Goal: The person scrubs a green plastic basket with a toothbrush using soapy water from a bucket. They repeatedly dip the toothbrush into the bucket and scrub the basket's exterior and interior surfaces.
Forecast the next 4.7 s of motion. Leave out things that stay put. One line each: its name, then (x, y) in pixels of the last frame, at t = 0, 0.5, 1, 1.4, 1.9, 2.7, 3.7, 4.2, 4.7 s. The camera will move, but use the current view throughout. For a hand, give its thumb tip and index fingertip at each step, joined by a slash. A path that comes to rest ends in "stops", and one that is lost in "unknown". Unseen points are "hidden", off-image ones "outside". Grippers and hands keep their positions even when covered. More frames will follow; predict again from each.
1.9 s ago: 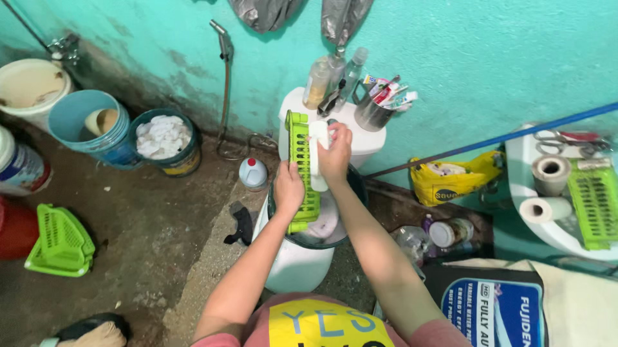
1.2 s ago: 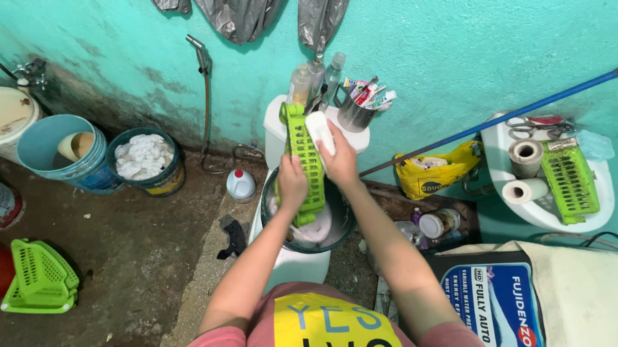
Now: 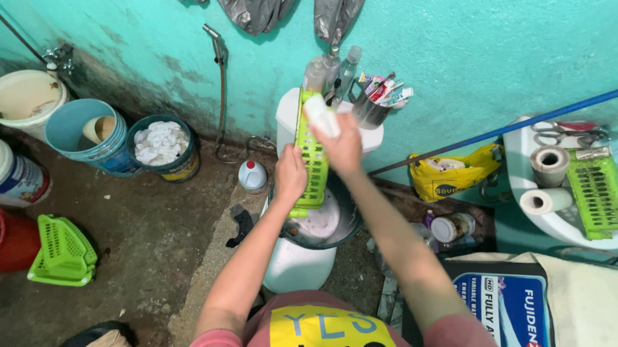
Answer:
green plastic corner basket: (311, 154) (311, 157) (311, 151) (307, 142) (306, 136) (301, 125) (290, 158) (293, 161) (301, 158)
white scrub brush with orange bristles: (322, 117) (317, 118) (319, 129) (313, 158) (326, 154) (319, 182) (337, 203) (340, 203) (349, 201)
left hand: (297, 148)/(298, 153) (295, 148)/(301, 154) (293, 143)/(298, 150) (289, 138)/(293, 142) (285, 130)/(290, 135) (273, 142)/(286, 137) (230, 172)/(261, 178) (248, 176)/(258, 187) (254, 171)/(267, 179)
right hand: (314, 129)/(328, 120) (305, 132)/(322, 121) (312, 142)/(333, 123) (311, 160)/(326, 138) (316, 173)/(333, 157) (316, 193)/(328, 169) (332, 195)/(333, 185) (336, 191)/(338, 184) (345, 201)/(349, 197)

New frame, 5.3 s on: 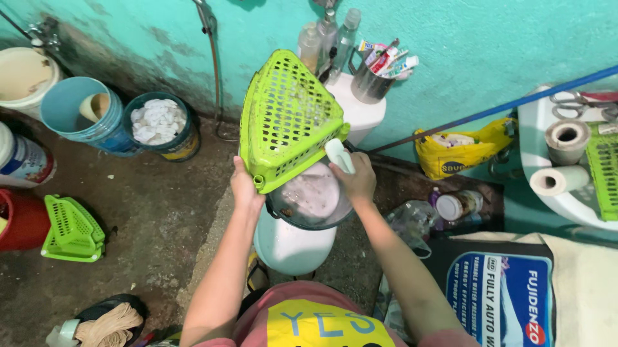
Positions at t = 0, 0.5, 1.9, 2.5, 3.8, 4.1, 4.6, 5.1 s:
green plastic corner basket: (287, 120) (275, 111) (274, 103) (273, 96) (277, 101) (294, 110) (294, 121) (283, 124)
white scrub brush with orange bristles: (340, 158) (300, 175) (306, 151) (302, 159) (315, 139) (352, 126) (324, 146) (331, 139)
left hand: (236, 159)/(252, 153) (233, 159)/(250, 147) (229, 151)/(249, 143) (228, 151)/(246, 140) (229, 150)/(251, 139) (247, 156)/(268, 148) (251, 163)/(271, 156) (242, 167)/(259, 158)
right hand: (323, 172)/(339, 162) (296, 185)/(311, 163) (308, 162)/(316, 157) (295, 169)/(304, 165) (306, 152)/(313, 150) (338, 111)/(348, 127) (319, 124)/(327, 125) (329, 130)/(335, 129)

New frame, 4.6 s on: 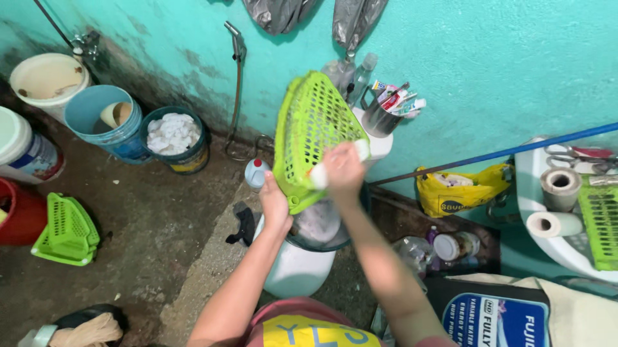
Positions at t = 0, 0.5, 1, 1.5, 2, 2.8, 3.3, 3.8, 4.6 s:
green plastic corner basket: (312, 138) (301, 139) (304, 144) (311, 159) (304, 165) (293, 153) (287, 151) (280, 134) (285, 132)
white scrub brush with orange bristles: (339, 163) (345, 158) (333, 167) (335, 145) (331, 133) (307, 173) (315, 159) (307, 171) (335, 166)
left hand: (267, 172)/(286, 168) (258, 175)/(275, 169) (258, 175)/(276, 175) (271, 173)/(281, 185) (259, 178)/(276, 181) (241, 175)/(260, 177) (236, 174)/(254, 176) (236, 170)/(252, 170) (236, 167)/(252, 169)
right hand: (336, 142)/(344, 144) (344, 150)/(350, 149) (336, 150)/(343, 146) (331, 133)/(336, 133) (329, 129)/(336, 123) (308, 181)/(316, 155) (308, 171)/(319, 144) (301, 177)/(311, 152) (322, 171)/(333, 154)

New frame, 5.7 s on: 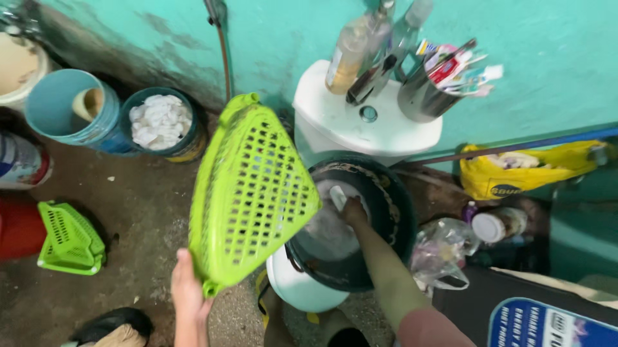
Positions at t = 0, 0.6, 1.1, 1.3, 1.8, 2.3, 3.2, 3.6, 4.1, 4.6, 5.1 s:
green plastic corner basket: (251, 193) (261, 203) (281, 207) (280, 202) (272, 204) (275, 193) (250, 173) (243, 158) (245, 149) (267, 169) (276, 169)
white scrub brush with orange bristles: (339, 199) (343, 194) (347, 189) (315, 178) (286, 162) (274, 195) (311, 171) (295, 202) (280, 221) (323, 159) (274, 192)
left hand: (182, 252)/(206, 244) (192, 253)/(206, 246) (225, 218)/(235, 225) (230, 211)/(239, 224) (224, 215)/(235, 222) (218, 210)/(236, 226) (204, 205)/(221, 211) (200, 199)/(222, 211) (199, 196)/(222, 202) (220, 198)/(234, 206) (228, 201)/(244, 209)
right hand: (338, 214)/(346, 201) (314, 208)/(320, 200) (345, 184)/(345, 174) (312, 193)/(316, 165) (280, 185)/(286, 151) (274, 200)/(280, 161) (294, 190)/(305, 165) (292, 212)/(303, 182) (282, 232)/(289, 198) (303, 179)/(316, 156) (277, 199)/(285, 169)

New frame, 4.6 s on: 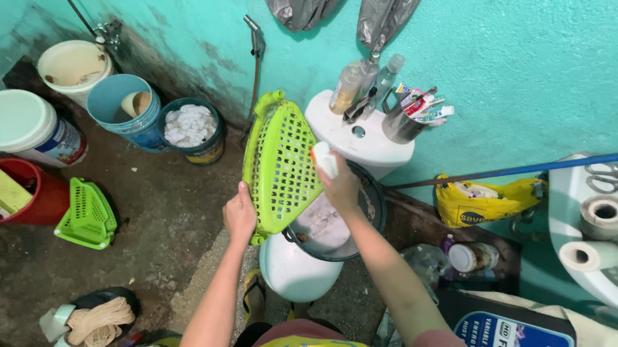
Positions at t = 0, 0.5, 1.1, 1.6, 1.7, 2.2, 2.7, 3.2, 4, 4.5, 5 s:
green plastic corner basket: (281, 166) (288, 168) (290, 158) (302, 178) (292, 190) (217, 165) (227, 186) (250, 176) (266, 178) (287, 170) (273, 177)
white scrub brush with orange bristles: (325, 161) (285, 181) (344, 178) (348, 164) (349, 161) (336, 210) (321, 191) (300, 164) (291, 156) (259, 174) (294, 159)
left hand: (243, 181)/(251, 193) (248, 186)/(257, 199) (252, 198)/(272, 203) (224, 186)/(254, 179) (202, 171)/(236, 165) (129, 193)/(149, 177) (184, 211)/(201, 209) (200, 190)/(219, 185) (191, 172)/(217, 159) (210, 165)/(235, 158) (208, 162)/(234, 156)
right hand: (308, 174)/(321, 158) (287, 186)/(296, 164) (347, 171)/(335, 164) (356, 161)/(336, 155) (346, 166)/(328, 163) (328, 201)/(328, 198) (310, 212)/(316, 194) (303, 166)/(306, 154) (277, 169)/(289, 162) (268, 186)/(277, 165) (280, 171)/(288, 163)

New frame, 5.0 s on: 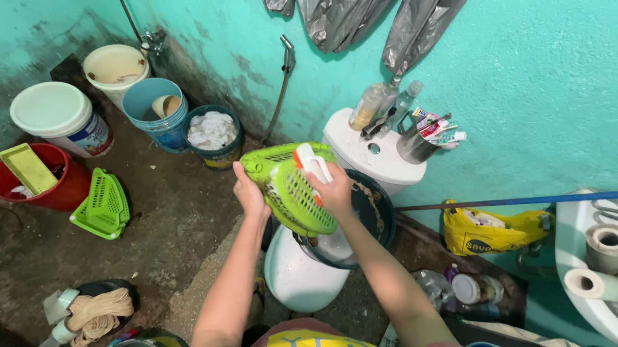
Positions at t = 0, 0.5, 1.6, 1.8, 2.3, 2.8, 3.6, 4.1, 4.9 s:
green plastic corner basket: (292, 185) (307, 175) (290, 189) (292, 182) (286, 172) (292, 167) (271, 170) (239, 215) (231, 202)
white scrub brush with orange bristles: (314, 170) (283, 180) (335, 173) (299, 189) (315, 194) (307, 192) (341, 182) (319, 225) (325, 212)
left hand: (235, 164)/(257, 162) (243, 164)/(266, 167) (226, 180)/(247, 171) (224, 177)/(245, 168) (223, 168)/(243, 158) (217, 167)/(239, 154) (196, 175)/(216, 161) (249, 211)/(239, 221) (191, 212)/(199, 221)
right hand: (300, 180)/(308, 173) (289, 191)/(297, 174) (326, 179)/(333, 179) (305, 195)/(317, 185) (304, 203)/(314, 190) (311, 207)/(321, 188) (337, 177)/(343, 173) (313, 231)/(319, 232) (324, 212)/(325, 213)

